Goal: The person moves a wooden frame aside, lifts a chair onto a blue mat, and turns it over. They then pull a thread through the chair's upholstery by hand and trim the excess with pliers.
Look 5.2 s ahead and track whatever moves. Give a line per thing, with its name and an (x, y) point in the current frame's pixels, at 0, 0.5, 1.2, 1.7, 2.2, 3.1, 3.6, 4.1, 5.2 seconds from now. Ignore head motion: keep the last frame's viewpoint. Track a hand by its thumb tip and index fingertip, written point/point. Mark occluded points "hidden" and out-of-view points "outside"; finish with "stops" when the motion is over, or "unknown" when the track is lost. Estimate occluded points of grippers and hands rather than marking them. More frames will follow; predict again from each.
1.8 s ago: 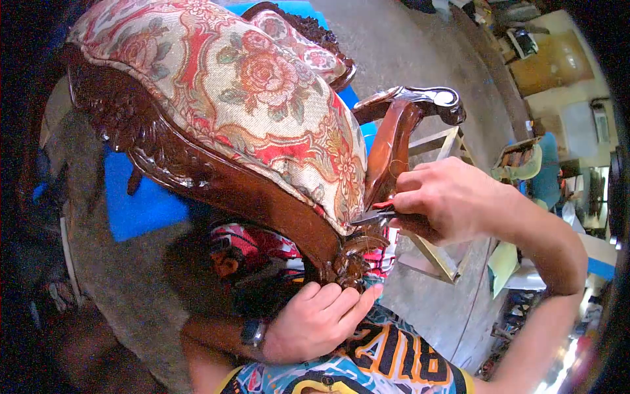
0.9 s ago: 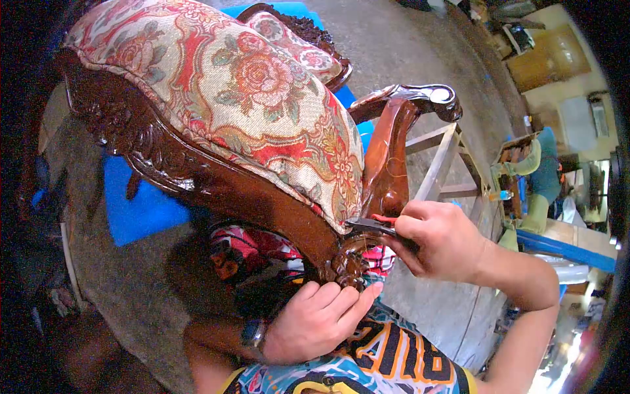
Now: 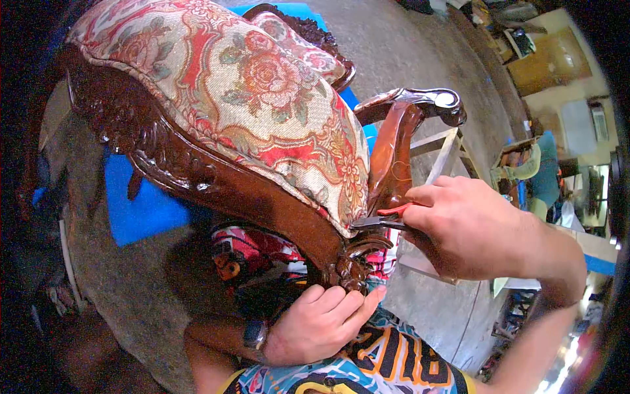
carved wooden chair with floral upholstery: (254, 136) (253, 137) (307, 135) (293, 153) (332, 159) (304, 150) (285, 139) (277, 142) (270, 148)
red and black handled pliers: (388, 219) (383, 237) (444, 245) (432, 243) (476, 268) hidden hidden hidden (481, 226)
thin golden thread: (364, 254) (364, 255) (362, 262) (361, 267) (384, 270) (367, 268) (365, 265) (374, 272) (368, 272)
curved upholstery needle: hidden hidden hidden hidden (409, 161) (381, 145) (380, 150) (385, 148) hidden
left hand: (356, 321)/(382, 291) (355, 323)/(381, 293) (352, 320)/(373, 293) (358, 321)/(384, 295) (393, 334)/(401, 296) (374, 318)/(384, 303) (360, 325)/(378, 311) (371, 331)/(385, 313) (360, 336)/(386, 305)
right hand: (421, 242)/(423, 227) (382, 255)/(397, 253) (440, 245)/(441, 243) (427, 248)/(435, 242) (428, 249)/(429, 243) (391, 152)/(391, 149) (391, 153)/(392, 154) (401, 154)/(401, 147) (463, 239)/(471, 231)

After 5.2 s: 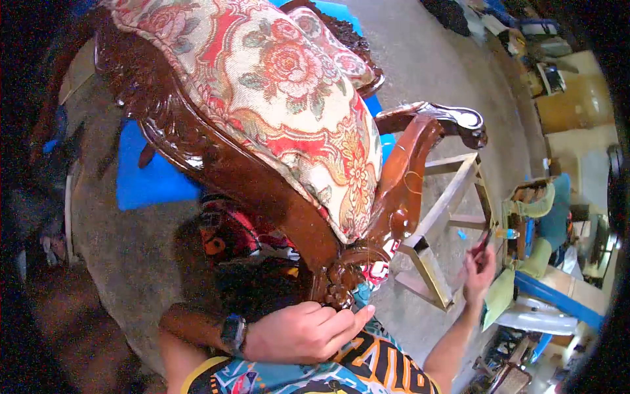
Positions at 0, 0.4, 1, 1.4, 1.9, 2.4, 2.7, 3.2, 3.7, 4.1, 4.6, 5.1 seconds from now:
carved wooden chair with floral upholstery: (281, 128) (279, 129) (274, 134) (274, 133) (279, 134) (279, 132) (280, 129) (275, 127) (278, 131) (276, 124) (272, 116) (283, 119)
red and black handled pliers: (483, 251) (382, 227) (377, 237) (380, 240) (381, 246) (391, 225) (384, 220) (387, 218) (381, 232) (421, 229) (388, 246) (418, 291)
thin golden thread: (356, 271) (367, 264) (360, 270) (358, 271) (357, 270) (364, 269) (363, 269) (361, 268) (362, 272) stops
left hand: (334, 335)/(368, 308) (332, 334)/(369, 307) (332, 339)/(352, 323) (329, 341)/(348, 327) (330, 344)/(357, 321) (327, 342)/(369, 314) (327, 342)/(369, 314) (338, 342)/(365, 318) stops
right hand: (462, 261)/(472, 254) (420, 262)/(419, 239) (410, 273)/(418, 249) (410, 275)/(420, 255) (394, 274)/(414, 263) (418, 254)/(422, 238) (410, 248)/(410, 230) (422, 243)/(416, 221) (415, 264)/(418, 248) (425, 267)/(431, 253) (396, 276)/(402, 263) (405, 297)/(418, 292)

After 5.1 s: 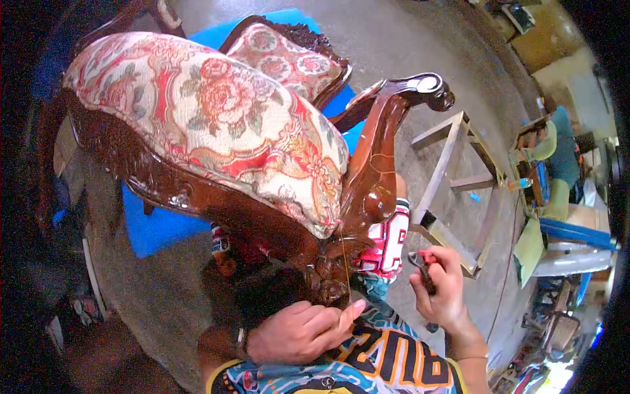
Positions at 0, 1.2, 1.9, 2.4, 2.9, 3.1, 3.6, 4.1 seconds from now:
carved wooden chair with floral upholstery: (234, 146) (242, 143) (258, 139) (244, 130) (214, 152) (205, 151) (198, 154) (191, 149)
red and black handled pliers: (424, 269) (367, 188) (330, 193) (300, 218) (339, 206) (337, 202) (328, 207) (337, 214)
thin golden thread: (346, 266) (308, 244) stops
left hand: (340, 335)/(361, 304) (255, 308)/(221, 290) (280, 212)/(285, 184) (275, 225)/(286, 206) (270, 230)/(286, 216) (268, 228)/(286, 213) (265, 231)/(284, 213) (265, 226)/(277, 210)
right hand: (409, 279)/(421, 270) (367, 214)/(377, 200) (329, 232)/(343, 206) (330, 236)/(321, 220) (386, 225)/(373, 207) (391, 224)/(378, 204) (372, 232)/(376, 213) (371, 241)/(372, 224)

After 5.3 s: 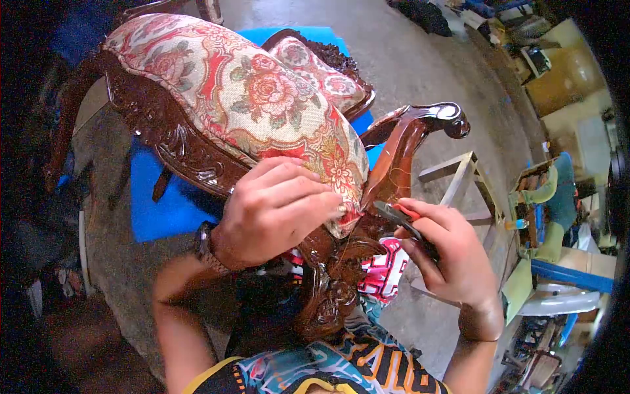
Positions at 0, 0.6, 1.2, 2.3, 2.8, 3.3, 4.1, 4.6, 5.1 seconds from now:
carved wooden chair with floral upholstery: (266, 138) (270, 137) (271, 136) (275, 134) (286, 133) (357, 151) (313, 139) (304, 134) (307, 130)
red and black handled pliers: (406, 219) (369, 180) (364, 197) (348, 182) (476, 199) (444, 266) (470, 244) stops
left hand: (323, 212)/(334, 200) (327, 195)/(332, 186) (331, 204)/(328, 196) (328, 213)/(330, 207) (329, 217)/(342, 207) (317, 220)/(341, 202) (342, 229)/(351, 227) (337, 237)/(350, 225) (326, 236)/(334, 211)
right hand: (406, 243)/(407, 225) (355, 207)/(362, 194) (350, 222)/(365, 207) (350, 211)/(353, 193) (459, 214)/(457, 208) (436, 269)/(440, 269) (429, 223)/(440, 213) (380, 162)/(386, 142) (355, 237)/(360, 211)

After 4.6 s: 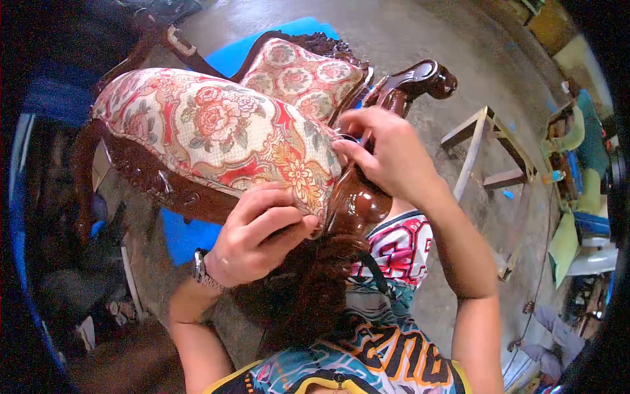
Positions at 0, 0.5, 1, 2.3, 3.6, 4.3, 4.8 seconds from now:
carved wooden chair with floral upholstery: (246, 148) (241, 146) (238, 147) (230, 148) (248, 155) (241, 160) (247, 158)
thin golden thread: (321, 241) (321, 241) (321, 241) (321, 241) (330, 230) (318, 232) (322, 231)
left hand: (305, 236)/(310, 224) (288, 238)/(280, 215) (267, 214)/(278, 199) (250, 209)/(257, 194) (304, 299)/(306, 227) (310, 247)/(302, 220) (309, 237)/(311, 229)
right hand: (340, 149)/(344, 126) (319, 234)/(309, 210) (326, 237)/(312, 215) (330, 246)/(312, 229) (357, 233)/(335, 208) (339, 229)/(321, 220) (353, 177)/(338, 158)

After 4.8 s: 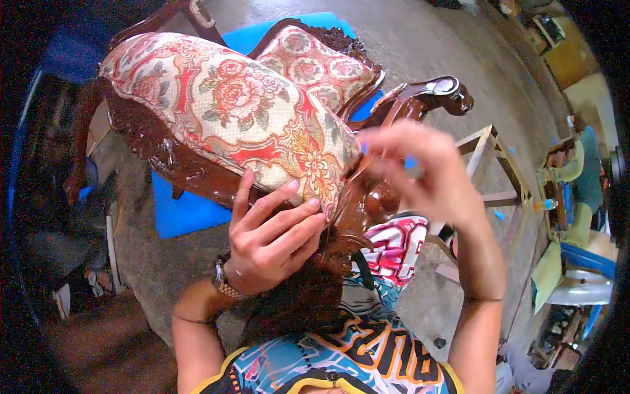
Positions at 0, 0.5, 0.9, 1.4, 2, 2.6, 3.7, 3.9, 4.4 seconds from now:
curved upholstery needle: hidden (356, 132) (349, 129) (350, 182) (340, 193) (338, 191) (336, 194) (336, 198) (329, 202)
left hand: (313, 228)/(318, 221) (314, 224)/(317, 215) (317, 218)/(319, 210) (313, 234)/(323, 215) (314, 232)/(321, 218) (312, 234)/(321, 219) (315, 234)/(324, 223) (309, 244)/(322, 231) (306, 247)/(317, 236)
right hand: (369, 174)/(358, 152) (360, 134)/(362, 132) (359, 133)/(365, 133) (359, 182)/(365, 182) (346, 189)/(357, 193) (350, 188)/(360, 190) (346, 192)/(356, 194) (341, 192)/(352, 195) (333, 199)/(345, 200)

